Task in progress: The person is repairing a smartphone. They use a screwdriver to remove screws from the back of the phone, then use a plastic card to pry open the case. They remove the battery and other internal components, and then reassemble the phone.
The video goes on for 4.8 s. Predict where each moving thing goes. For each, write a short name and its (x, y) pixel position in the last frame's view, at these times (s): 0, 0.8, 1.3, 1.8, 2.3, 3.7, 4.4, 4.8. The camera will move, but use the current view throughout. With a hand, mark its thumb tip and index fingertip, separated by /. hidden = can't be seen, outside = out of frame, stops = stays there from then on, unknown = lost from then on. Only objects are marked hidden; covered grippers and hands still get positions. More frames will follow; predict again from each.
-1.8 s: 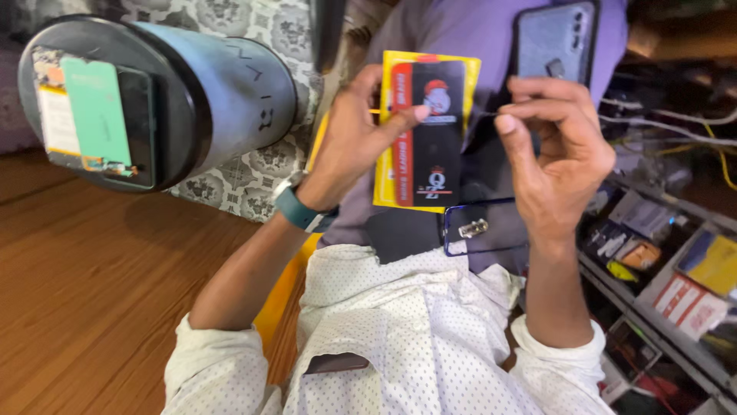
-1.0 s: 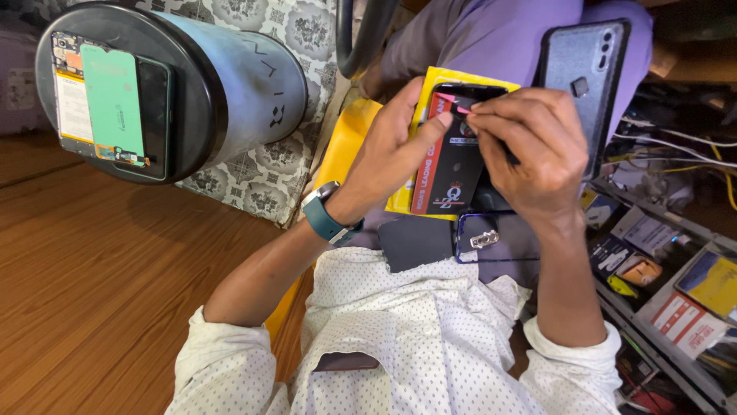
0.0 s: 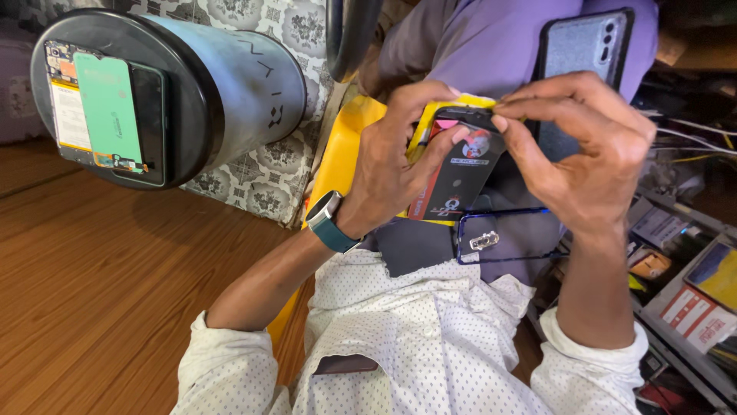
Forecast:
smartphone with red and black screen film: (456, 164) (456, 168) (452, 174) stops
left hand: (464, 133)/(443, 93) (463, 140)/(467, 108) (459, 140)/(459, 115) (460, 144)/(459, 118) (458, 147)/(458, 122) (452, 144)/(443, 112) (456, 149)/(455, 125) (456, 149)/(446, 116)
right hand: (510, 112)/(512, 105) (504, 116)/(509, 112) (497, 118)/(502, 114) (492, 120)/(501, 114) (494, 119)/(501, 103) (493, 123)/(496, 111) (486, 129)/(494, 123) (481, 129)/(493, 127)

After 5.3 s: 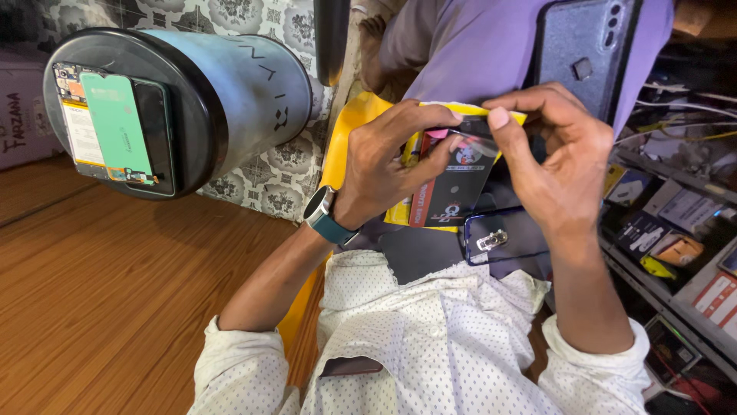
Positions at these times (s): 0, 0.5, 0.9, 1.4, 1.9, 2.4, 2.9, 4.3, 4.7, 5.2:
left hand: (457, 141)/(450, 118) (458, 142)/(454, 117) (457, 145)/(430, 98) (457, 142)/(452, 119) (455, 150)/(452, 125) (455, 153)/(453, 127) (457, 153)/(452, 126) (459, 160)/(443, 126) (457, 163)/(461, 140) (457, 161)/(458, 134)
right hand: (497, 113)/(496, 113) (482, 116)/(495, 115) (480, 120)/(494, 111) (506, 112)/(498, 105) (490, 125)/(493, 114) (478, 129)/(489, 118) (482, 127)/(493, 118) (486, 141)/(496, 135) (488, 143)/(489, 143) (488, 143)/(493, 141)

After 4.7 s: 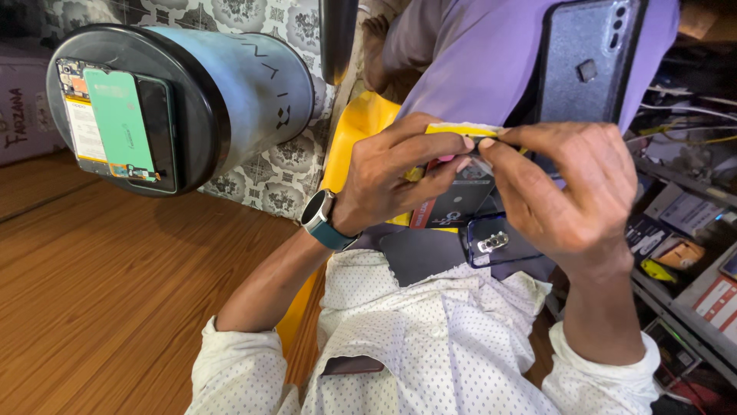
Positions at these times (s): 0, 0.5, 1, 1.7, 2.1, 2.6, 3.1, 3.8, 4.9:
left hand: (460, 164)/(464, 140) (460, 162)/(461, 135) (457, 158)/(457, 131) (453, 146)/(433, 110) (453, 142)/(432, 102) (464, 173)/(447, 135) (465, 175)/(456, 148) (472, 172)/(452, 126) (459, 151)/(460, 121)
right hand: (492, 144)/(493, 144) (492, 144)/(497, 142) (488, 142)/(495, 133) (487, 136)/(510, 116) (487, 134)/(484, 120) (500, 154)/(504, 152) (509, 161)/(530, 158) (514, 140)/(522, 140) (504, 132)/(506, 129)

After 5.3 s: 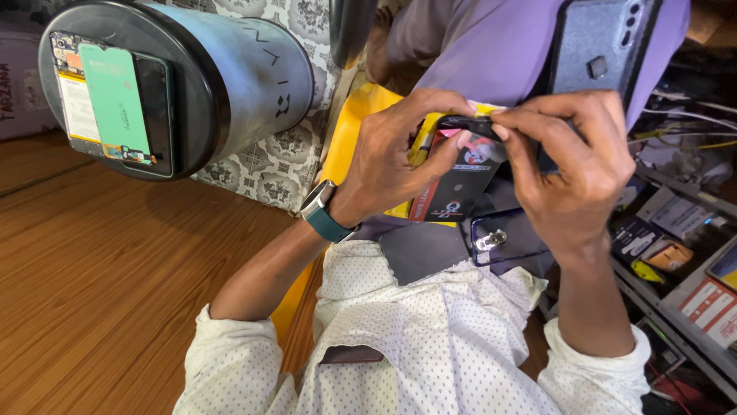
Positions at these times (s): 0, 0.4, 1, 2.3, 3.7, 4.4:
left hand: (462, 139)/(463, 109) (461, 138)/(456, 100) (458, 136)/(459, 107) (456, 140)/(464, 112) (459, 133)/(428, 54) (446, 170)/(443, 168)
right hand: (503, 122)/(508, 119) (504, 121)/(509, 117) (501, 117)/(508, 118) (495, 124)/(501, 119) (625, 88)/(615, 89) (594, 117)/(589, 116)

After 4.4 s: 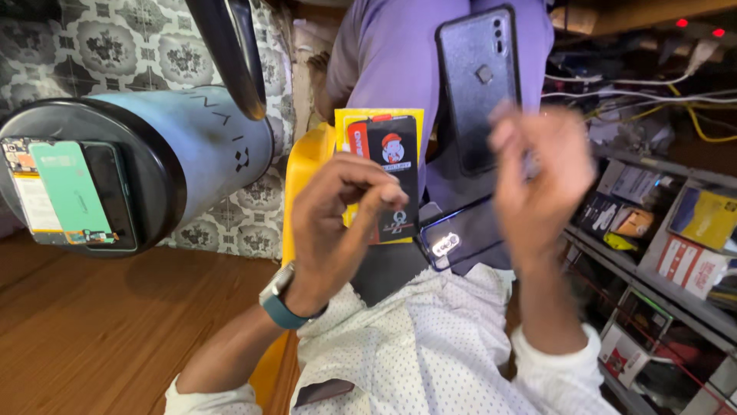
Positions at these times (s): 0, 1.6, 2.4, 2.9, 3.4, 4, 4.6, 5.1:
blue phone frame: (472, 233) (472, 233) (472, 233) (472, 233) (472, 233) (472, 233) (499, 232) (510, 149)
black-edged grey phone case: (481, 90) (481, 90) (481, 90) (481, 90) (459, 98) (465, 93) stops
left hand: (388, 189)/(385, 188) (340, 149)/(332, 145) (353, 165)/(344, 159) (349, 166)/(343, 161) (333, 158)/(333, 153) (345, 165)/(334, 160) (386, 175)/(378, 165) (384, 138)/(374, 134)

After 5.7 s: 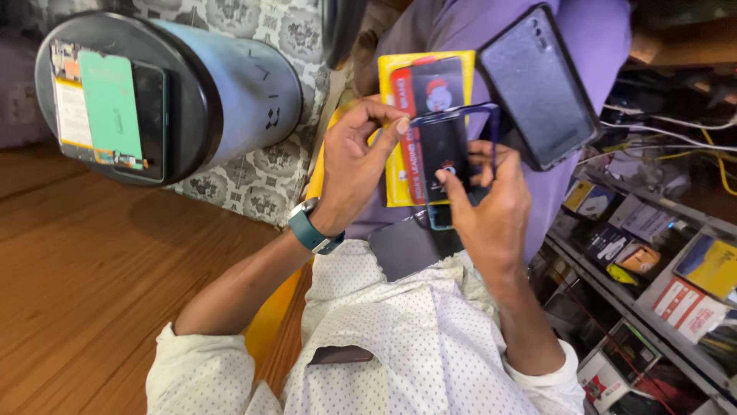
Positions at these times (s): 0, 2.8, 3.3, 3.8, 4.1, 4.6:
smartphone with red and black screen film: (432, 131) (645, 139) (631, 142) (672, 134) (680, 134) (536, 138)
blue phone frame: (458, 166) (685, 265) (681, 267) (684, 279) (604, 275) (556, 148)
right hand: (441, 172)/(476, 152) (598, 203)/(645, 242) (589, 205)/(638, 243) (605, 200)/(655, 243) (533, 210)/(575, 232) (576, 144)/(603, 96)

